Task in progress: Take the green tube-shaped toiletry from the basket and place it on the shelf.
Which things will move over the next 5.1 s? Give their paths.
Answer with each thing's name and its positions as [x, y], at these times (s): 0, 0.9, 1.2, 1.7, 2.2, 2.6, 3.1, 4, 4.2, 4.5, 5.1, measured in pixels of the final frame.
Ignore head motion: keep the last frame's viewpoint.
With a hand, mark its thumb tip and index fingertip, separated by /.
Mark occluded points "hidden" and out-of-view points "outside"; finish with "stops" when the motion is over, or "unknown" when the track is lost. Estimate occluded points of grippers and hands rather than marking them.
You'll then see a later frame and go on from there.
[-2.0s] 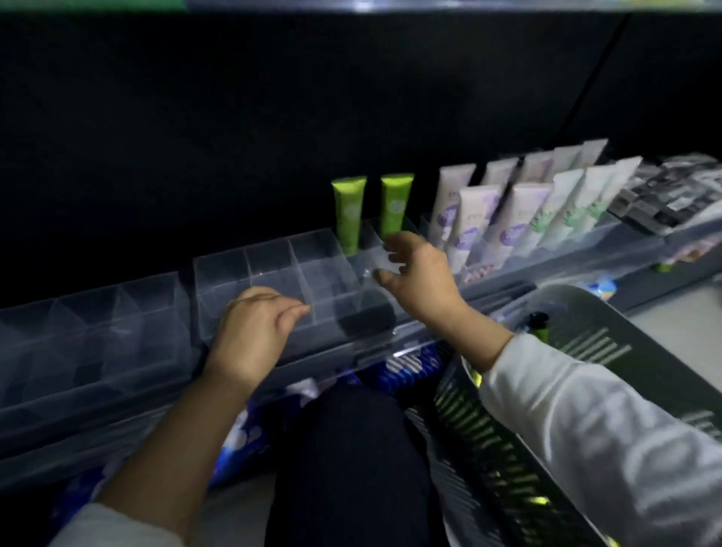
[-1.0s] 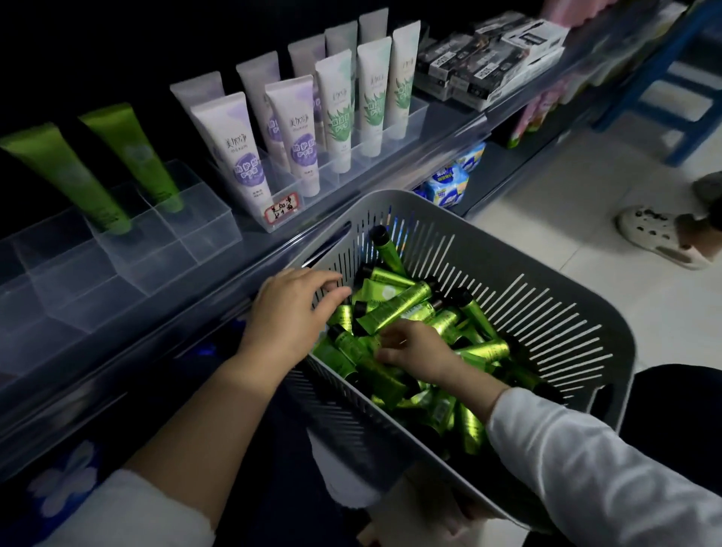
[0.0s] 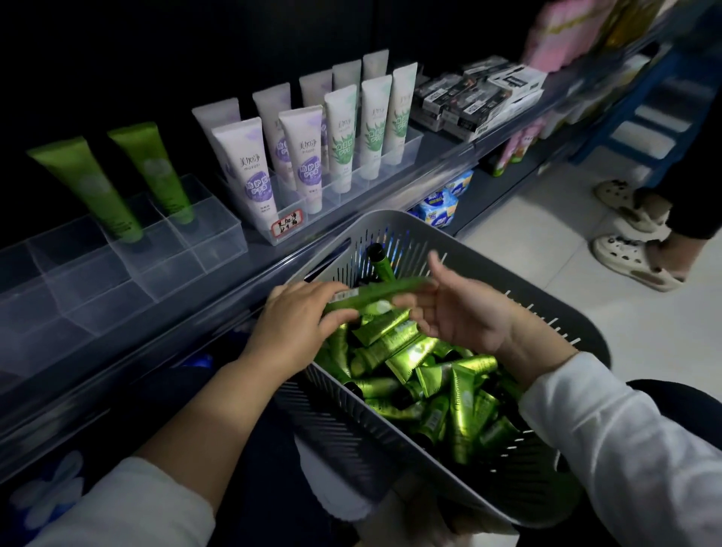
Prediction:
green hand cream tube: [378, 293] [317, 230] [304, 227] [161, 251] outside [4, 205] [28, 218] [46, 218] stops
green hand cream tube: hidden [377, 306] [376, 294] [329, 243] [235, 210] [214, 209] [212, 213] [201, 216] [193, 210] [127, 227] outside
left hand: [361, 310]/[348, 288] [313, 262]/[311, 261] [302, 259]/[298, 265] [181, 267]/[186, 260] outside [38, 221]/[17, 221] [59, 234]/[28, 241] [73, 240]/[41, 240] [35, 242]/outside [69, 272]/[39, 230] outside
right hand: [426, 258]/[399, 287] [392, 330]/[381, 311] [377, 312]/[389, 312] [312, 240]/[303, 234] [213, 212]/[207, 210] [192, 211]/[187, 206] [190, 216]/[181, 205] [178, 218]/[166, 209] [166, 212]/[157, 207] [97, 233]/[79, 220] [109, 275]/[122, 239]

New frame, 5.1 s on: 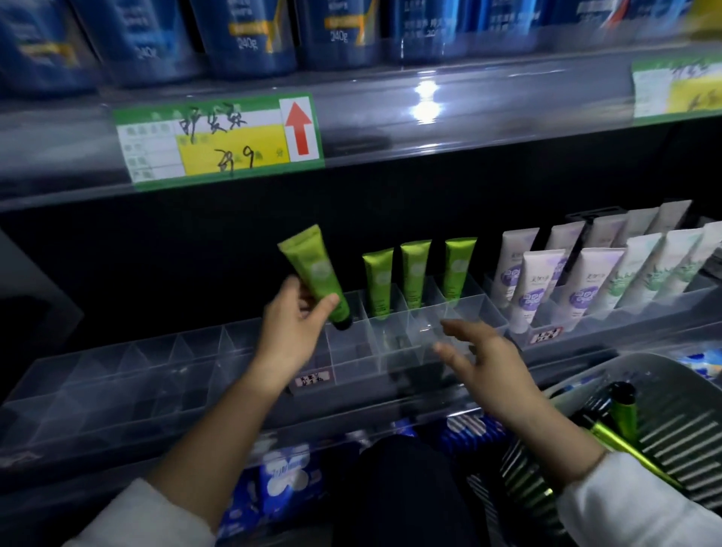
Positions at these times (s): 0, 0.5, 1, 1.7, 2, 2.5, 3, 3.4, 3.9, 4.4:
green hand cream tube: [317, 274] [338, 287] [338, 288] [382, 322] stops
green hand cream tube: hidden hidden hidden hidden hidden [611, 476] [626, 467] [684, 475] [621, 440] [618, 423]
left hand: [336, 292]/[323, 285] [347, 301]/[330, 292] [346, 306]/[334, 295] [419, 337]/[415, 322] [588, 405]/[579, 390] [621, 428]/[605, 423] [617, 422]/[604, 410] [663, 435]/[630, 377] [619, 417]/[588, 406] [608, 396]/[586, 397]
right hand: [435, 343]/[440, 316] [459, 370]/[458, 339] [458, 366]/[455, 337] [574, 393]/[573, 363] [653, 450]/[651, 422] [644, 521]/[613, 483] [641, 493]/[642, 482] [695, 478]/[637, 471] [658, 513]/[638, 489] [667, 523]/[661, 507]

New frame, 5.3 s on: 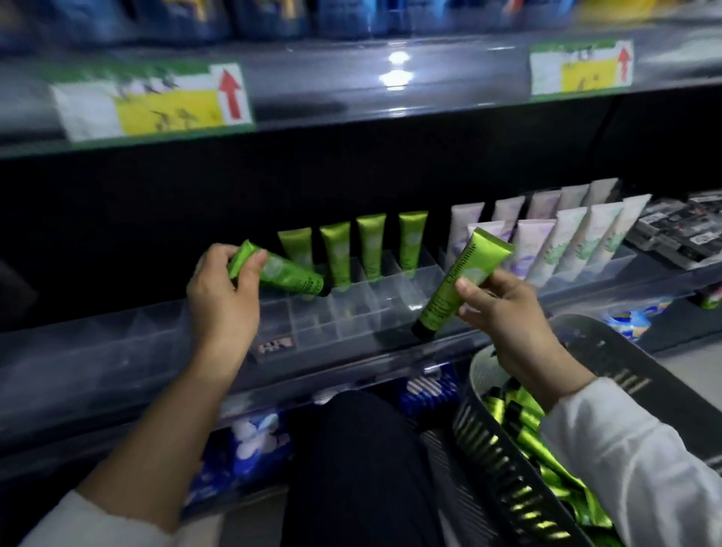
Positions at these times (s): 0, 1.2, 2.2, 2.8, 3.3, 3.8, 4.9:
green hand cream tube: [279, 272] [258, 274] stops
green hand cream tube: [463, 282] [410, 278] [475, 298] [440, 253] [437, 254] stops
left hand: [256, 248]/[248, 260] [254, 261]/[251, 246] [465, 319]/[459, 301] [441, 266]/[425, 267] [436, 269]/[424, 270] [435, 271]/[415, 251] [519, 367]/[522, 364]
right hand: [455, 279]/[458, 281] [406, 278]/[404, 276] [462, 307]/[460, 291] [564, 346]/[561, 337] [561, 353]/[558, 342] [576, 373]/[573, 365] [556, 450]/[559, 432]

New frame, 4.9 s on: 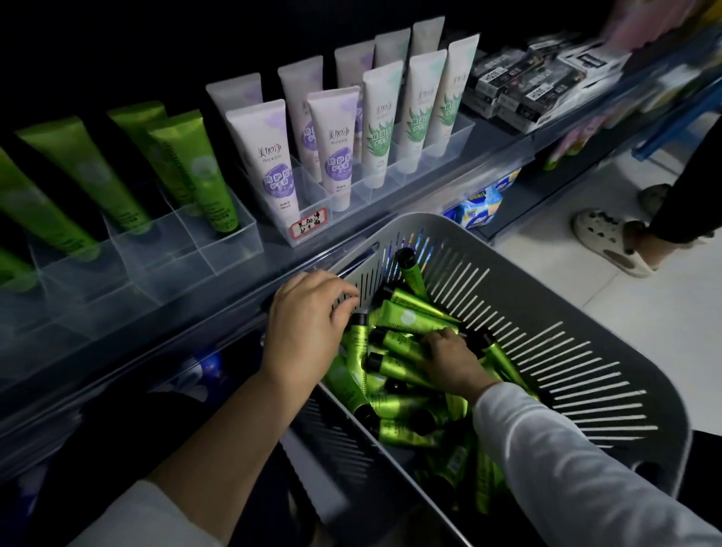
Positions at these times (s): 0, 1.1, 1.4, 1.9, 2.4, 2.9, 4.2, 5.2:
green hand cream tube: [408, 347] [264, 247] [206, 239] [163, 155] [185, 193] [192, 198] stops
green hand cream tube: hidden hidden hidden hidden hidden hidden [358, 345] [385, 296]
left hand: [351, 300]/[354, 295] [252, 281]/[247, 251] [205, 274]/[186, 238] [138, 280]/[118, 257] [143, 283]/[143, 274] [140, 282]/[143, 272] [313, 282]/[320, 263] [309, 272]/[301, 246]
right hand: [418, 359]/[423, 337] [313, 249]/[317, 213] [185, 206]/[257, 165] [132, 125]/[178, 104] [163, 205]/[197, 188] [198, 235]/[236, 185] [348, 318]/[366, 305] [440, 261]/[442, 267]

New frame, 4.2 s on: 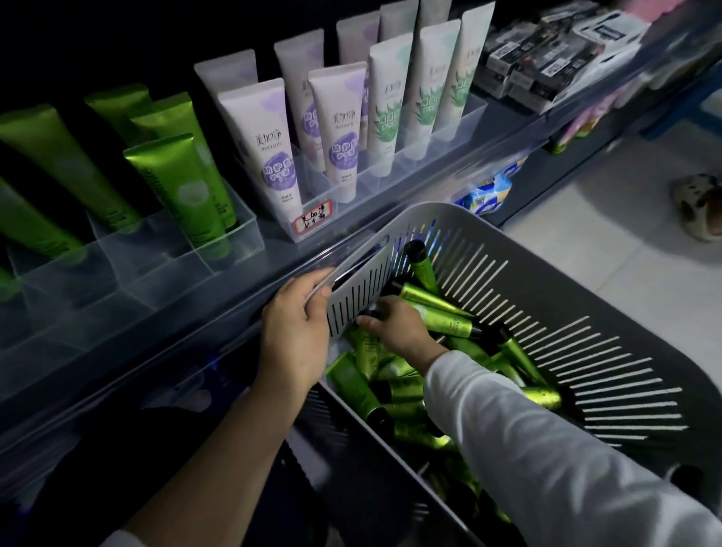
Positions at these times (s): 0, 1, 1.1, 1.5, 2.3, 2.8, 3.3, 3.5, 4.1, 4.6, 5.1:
green hand cream tube: [368, 344] [400, 295] [394, 287] [294, 306] [315, 319] [265, 299] outside outside [112, 204] [124, 201] [115, 190]
green hand cream tube: hidden hidden hidden hidden [409, 385] [431, 309] [288, 282] [273, 294] stops
left hand: [321, 281]/[327, 260] [318, 272]/[307, 243] [317, 278]/[285, 239] [247, 311]/[254, 301] [272, 305]/[277, 300] [219, 287]/[222, 287] outside outside [100, 159]/[58, 136] [128, 185]/[88, 161] [69, 214]/[29, 180]
right hand: [356, 316]/[374, 301] [460, 255]/[463, 262] [459, 256]/[460, 264] [384, 280]/[378, 283] [419, 399]/[407, 373] [414, 327]/[432, 306] [283, 318]/[291, 276] [273, 326]/[276, 291] [273, 323]/[272, 281] stops

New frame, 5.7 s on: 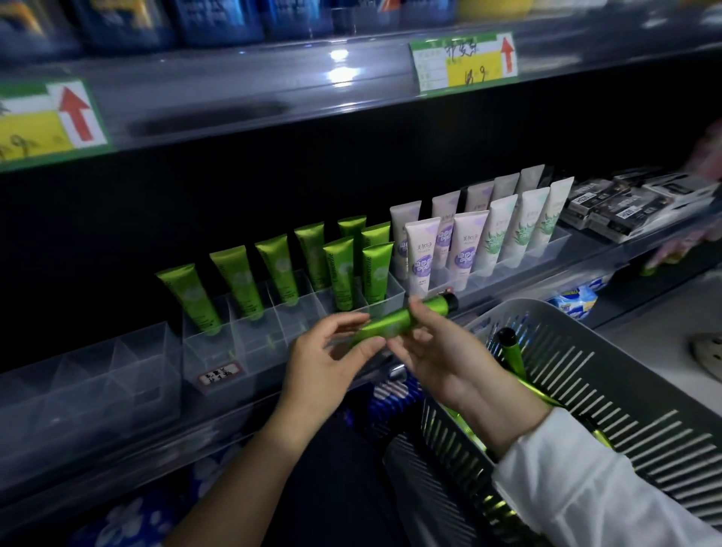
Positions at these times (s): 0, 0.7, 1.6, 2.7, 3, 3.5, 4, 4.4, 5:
green hand cream tube: [397, 321] [315, 275] [333, 287] [326, 293] stops
green hand cream tube: hidden hidden hidden outside outside [598, 546] [591, 470] [534, 385] [521, 363]
left hand: [383, 344]/[373, 317] [316, 256]/[303, 256] [347, 280]/[330, 248] [462, 347]/[454, 335] [513, 371]/[503, 361] [497, 364]/[486, 367] [527, 382]/[505, 385] [545, 414]/[504, 396] [521, 388]/[486, 378]
right hand: [405, 300]/[398, 311] [417, 380]/[425, 361] [420, 370]/[418, 346] [488, 382]/[495, 352] [563, 443]/[563, 423] [599, 495]/[583, 478] [575, 405]/[587, 410] [563, 350]/[562, 362] [590, 507]/[571, 477]

